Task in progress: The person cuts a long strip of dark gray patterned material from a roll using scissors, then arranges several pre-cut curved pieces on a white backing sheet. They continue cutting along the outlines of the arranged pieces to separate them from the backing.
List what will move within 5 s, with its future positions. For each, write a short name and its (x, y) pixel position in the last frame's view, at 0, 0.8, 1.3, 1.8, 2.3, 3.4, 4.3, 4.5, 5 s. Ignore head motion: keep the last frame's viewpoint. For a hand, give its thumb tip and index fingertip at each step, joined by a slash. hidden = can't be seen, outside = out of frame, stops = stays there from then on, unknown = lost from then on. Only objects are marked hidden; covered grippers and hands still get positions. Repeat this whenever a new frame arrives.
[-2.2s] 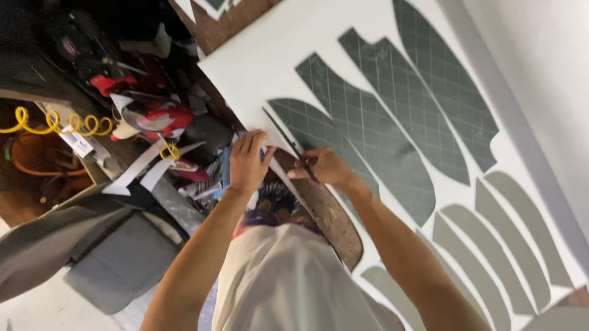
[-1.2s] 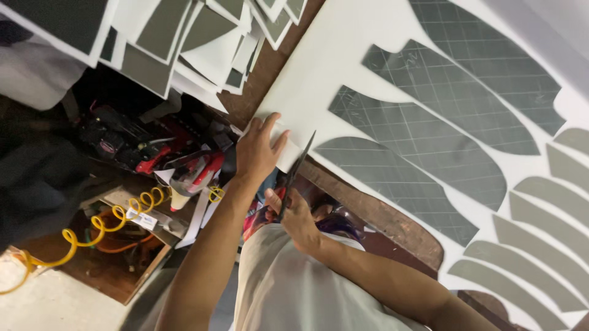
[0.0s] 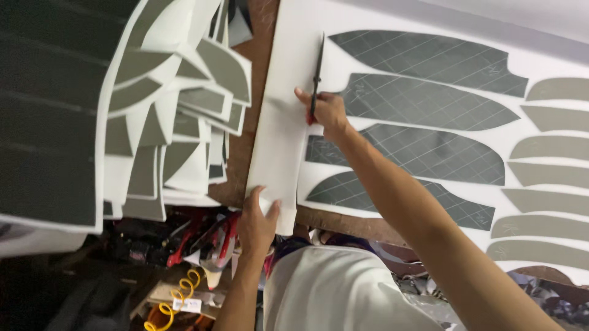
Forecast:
black scissors with red handle: (317, 83) (451, 278) (443, 268) (448, 270) (466, 258) (488, 222) (476, 207) (472, 197) (470, 196)
left hand: (278, 201)/(261, 185) (380, 250)/(369, 239) (467, 223)/(476, 207) (465, 225)/(475, 206) (465, 228)/(473, 207) (465, 228)/(472, 209) (470, 176)/(485, 179) (472, 179)/(486, 181) (468, 179)/(481, 181)
right hand: (298, 91)/(306, 106) (442, 300)/(442, 300) (433, 287)/(425, 279) (437, 287)/(431, 284) (455, 278)/(450, 275) (480, 242)/(476, 241) (465, 205)/(451, 214) (459, 190)/(445, 198) (464, 189)/(448, 196)

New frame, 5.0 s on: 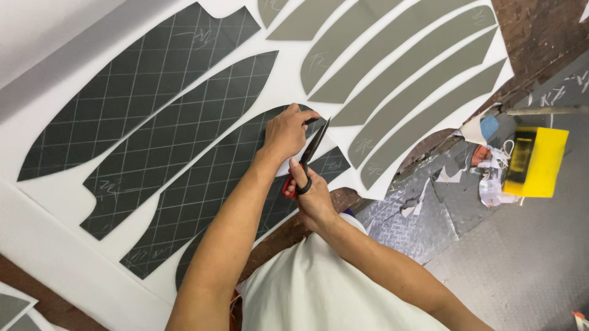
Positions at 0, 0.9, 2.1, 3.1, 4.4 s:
black scissors with red handle: (306, 160) (339, 127) (314, 85) (303, 61) (280, 54)
left hand: (305, 127)/(317, 118) (309, 141)/(314, 125) (288, 131)/(265, 97) stops
right hand: (293, 162)/(290, 176) (355, 155)/(356, 145) (317, 112)/(318, 114) (321, 87)/(324, 83) (276, 75)/(287, 88)

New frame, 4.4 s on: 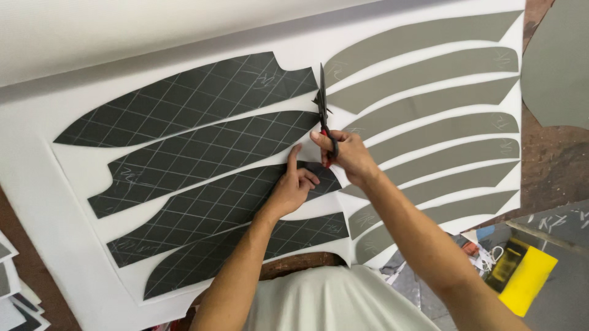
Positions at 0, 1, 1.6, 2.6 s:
black scissors with red handle: (324, 118) (454, 132) (546, 179) (515, 182)
left hand: (308, 180)/(298, 143) (320, 182)/(322, 164) (478, 231)/(478, 216) (475, 223)/(477, 210)
right hand: (314, 135)/(318, 146) (444, 163)/(448, 160) (564, 203)/(544, 186) (548, 202)/(527, 189)

